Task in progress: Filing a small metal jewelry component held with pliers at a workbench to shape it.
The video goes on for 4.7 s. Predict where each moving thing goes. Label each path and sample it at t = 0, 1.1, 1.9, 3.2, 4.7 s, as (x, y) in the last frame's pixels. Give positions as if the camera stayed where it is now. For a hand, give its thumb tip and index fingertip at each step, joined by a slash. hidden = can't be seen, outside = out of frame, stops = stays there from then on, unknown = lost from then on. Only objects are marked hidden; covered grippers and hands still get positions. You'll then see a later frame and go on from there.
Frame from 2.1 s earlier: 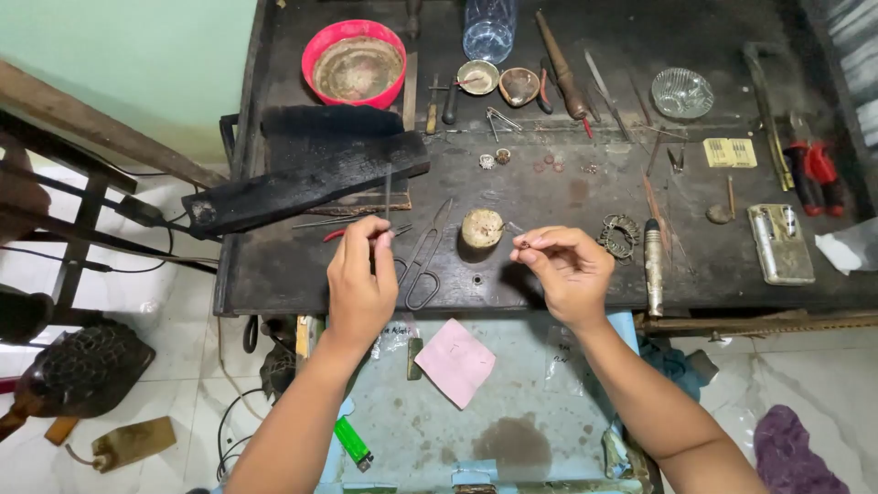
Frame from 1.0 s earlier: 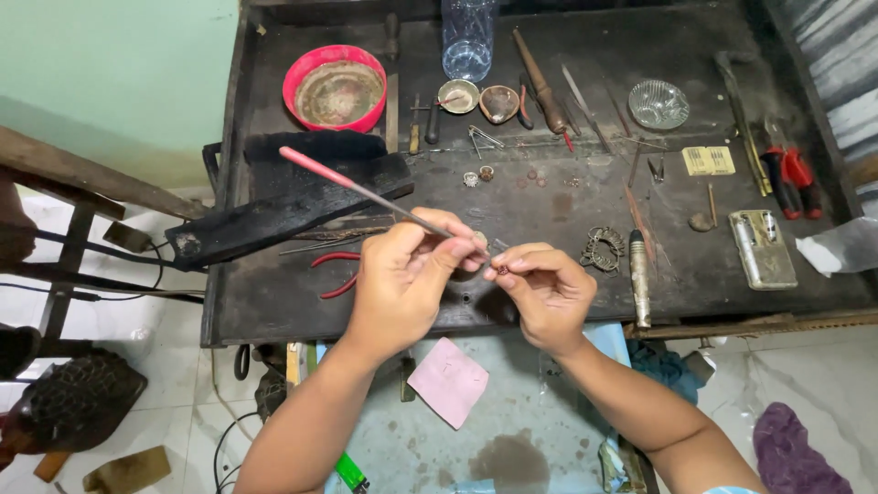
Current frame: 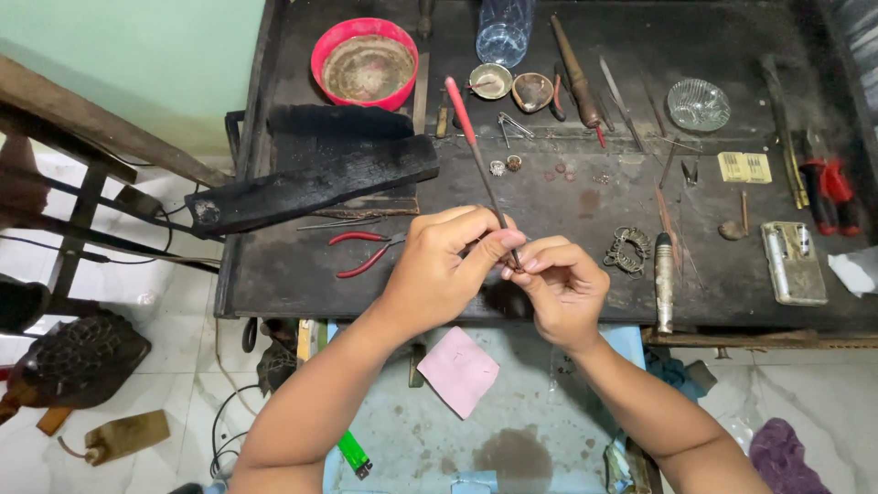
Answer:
red-handled needle file: (483, 172) (491, 185) (472, 194) (448, 207) (450, 241)
small copper jewelry setting: (516, 266) (524, 280) (529, 273) (526, 268) (536, 273)
left hand: (511, 226)/(514, 247) (522, 242)/(520, 268) (524, 244)/(525, 263) (510, 242)/(519, 261) (516, 261)/(528, 274)
right hand: (511, 270)/(528, 272) (515, 283)/(530, 284) (524, 276)/(539, 281) (519, 266)/(536, 272) (537, 273)/(545, 275)

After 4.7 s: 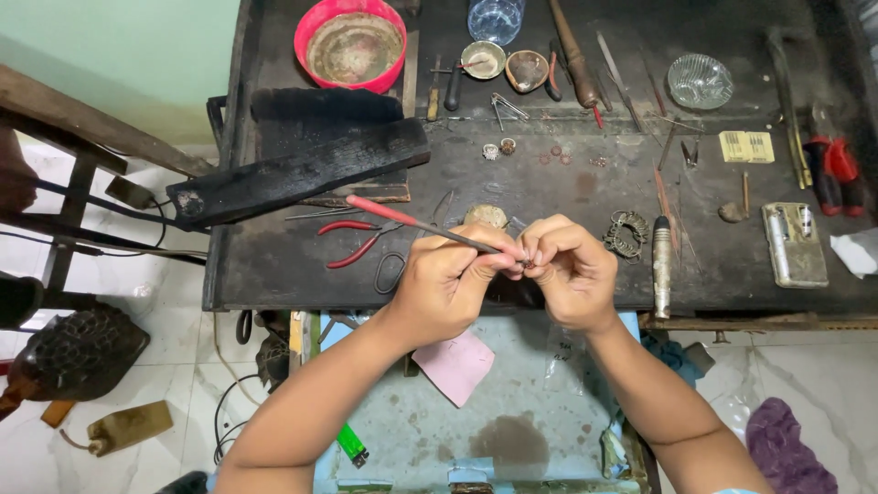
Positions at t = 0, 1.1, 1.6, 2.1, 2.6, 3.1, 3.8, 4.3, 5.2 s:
red-handled needle file: (438, 231) (436, 190) (443, 196) (443, 222) (435, 203) (439, 187) (447, 201) (435, 199) (438, 208)
left hand: (506, 251)/(519, 263) (500, 232)/(506, 248) (502, 237)/(509, 256) (504, 250)/(516, 266) (496, 234)/(507, 245) (496, 229)/(507, 240) (499, 244)/(508, 257) (493, 237)/(505, 244) (497, 240)/(506, 247)
right hand: (530, 261)/(538, 264) (513, 261)/(529, 260) (512, 267)/(522, 268) (515, 273)/(528, 274) (516, 264)/(533, 258) (514, 262)/(526, 261) (505, 274)/(520, 274) (513, 261)/(525, 256) (524, 264)/(527, 266)

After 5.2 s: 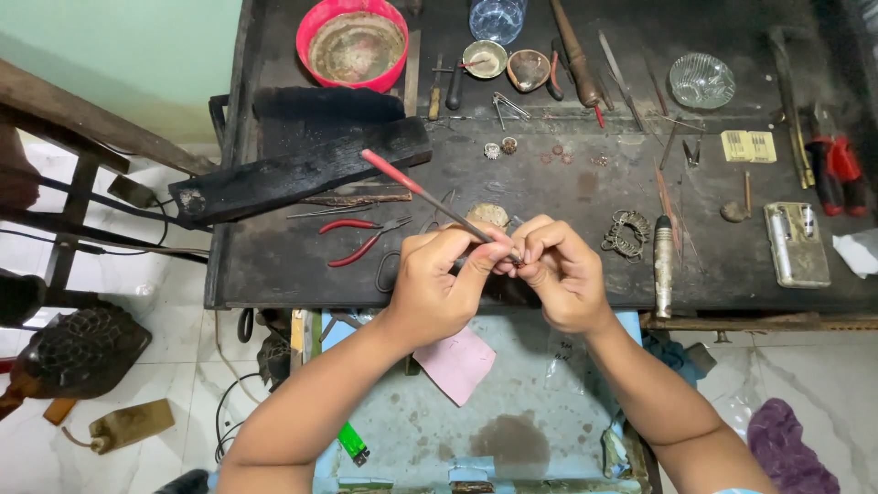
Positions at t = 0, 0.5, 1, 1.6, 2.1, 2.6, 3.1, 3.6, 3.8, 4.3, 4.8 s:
red-handled needle file: (440, 206) (438, 215) (435, 201) (436, 205) (437, 202) (435, 222) (436, 198) (446, 198) (448, 208) (426, 247) (448, 317)
left hand: (499, 238)/(508, 245) (500, 240)/(510, 249) (496, 232)/(503, 240) (496, 235)/(503, 247) (493, 238)/(503, 252) (506, 245)/(511, 260) (495, 232)/(501, 243) (502, 238)/(507, 253) (503, 242)/(511, 257) (504, 250)/(509, 257) (484, 282)/(484, 273)

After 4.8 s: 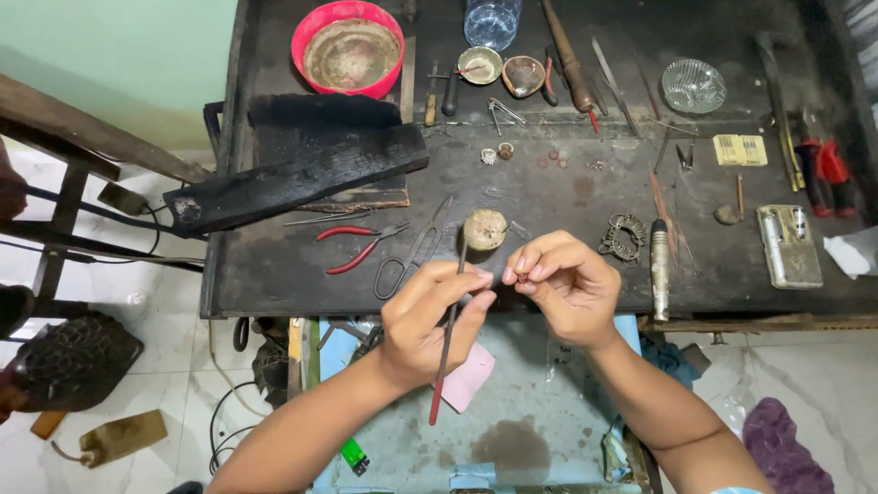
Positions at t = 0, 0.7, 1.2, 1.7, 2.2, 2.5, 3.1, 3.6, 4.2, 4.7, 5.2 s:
red-handled needle file: (450, 327) (444, 330) (444, 333) (444, 334) (444, 334) (438, 331) (439, 376) (441, 382) (432, 389) stops
small copper jewelry setting: (521, 277) (501, 298) (498, 298) (497, 293) (498, 297) (498, 296) (515, 290) (512, 291) (502, 291) stops
left hand: (486, 291)/(486, 282) (486, 295)/(490, 287) (487, 291)/(487, 286) (485, 289)/(487, 288) (484, 291)/(487, 290) (478, 290)/(480, 282) (488, 338)/(488, 321) (497, 335)/(480, 336) (490, 329)/(468, 339) stops
right hand: (519, 281)/(535, 279) (504, 301)/(514, 283) (498, 303)/(513, 292) (499, 296)/(507, 289) (496, 300)/(506, 295) (499, 301)/(508, 296) (510, 298)/(526, 287) (508, 296)/(523, 288) (501, 294)/(512, 288) stops

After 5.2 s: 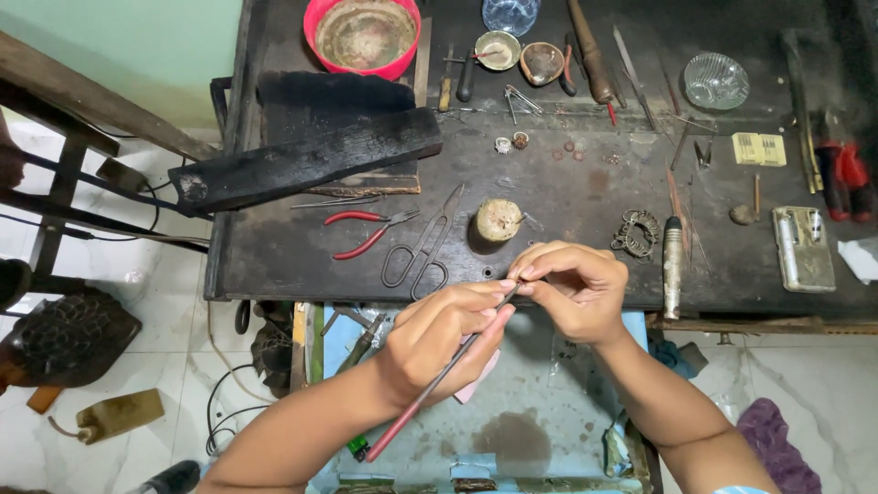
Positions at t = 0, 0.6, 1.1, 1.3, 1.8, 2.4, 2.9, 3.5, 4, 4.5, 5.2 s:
red-handled needle file: (444, 372) (447, 370) (469, 333) (469, 332) (463, 332) (463, 331) (465, 330) (433, 292) (429, 287) (412, 243) (456, 198)
small copper jewelry setting: (519, 281) (518, 282) (518, 281) (518, 280) (516, 282) (517, 280) (517, 280) (519, 238) (529, 246) (531, 253) (538, 261)
left hand: (508, 314)/(482, 326) (506, 314)/(493, 315) (502, 286)/(506, 278) (502, 284)/(507, 281) (504, 283)/(505, 276) (504, 282)/(505, 277) (504, 282)/(508, 277) (458, 241)/(464, 216) (458, 235)/(473, 213) (487, 248)/(483, 245) (533, 239)/(536, 238)
right hand: (517, 285)/(527, 278) (525, 281)/(528, 270) (518, 282)/(518, 273) (520, 282)/(522, 271) (518, 284)/(518, 277) (520, 284)/(522, 277) (517, 287)/(525, 277) (527, 241)/(524, 233) (536, 256)/(532, 239) (523, 262)/(525, 240) (534, 270)/(545, 263)

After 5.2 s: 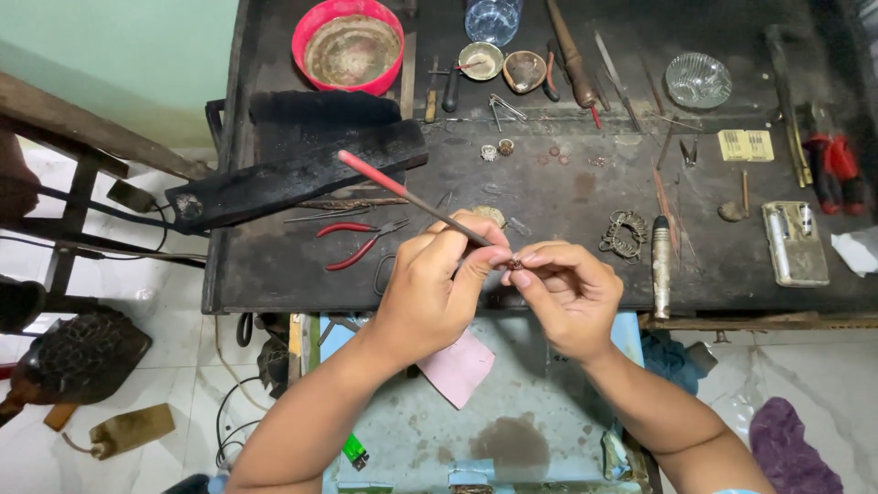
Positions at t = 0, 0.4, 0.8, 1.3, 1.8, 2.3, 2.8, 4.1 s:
red-handled needle file: (427, 207) (433, 206) (434, 216) (433, 229) (437, 232) (435, 225) (435, 219) (446, 223)
left hand: (501, 243)/(505, 242) (503, 243)/(505, 244) (506, 255)/(511, 262) (507, 260)/(510, 275) (511, 260)/(511, 275) (505, 247)/(511, 259) (506, 245)/(508, 248) (508, 255)/(516, 263)
right hand: (514, 273)/(526, 266) (513, 270)/(523, 268) (513, 277)/(525, 277) (518, 281)/(530, 283) (518, 281)/(533, 284) (513, 270)/(525, 267) (522, 265)/(528, 263) (521, 274)/(533, 273)

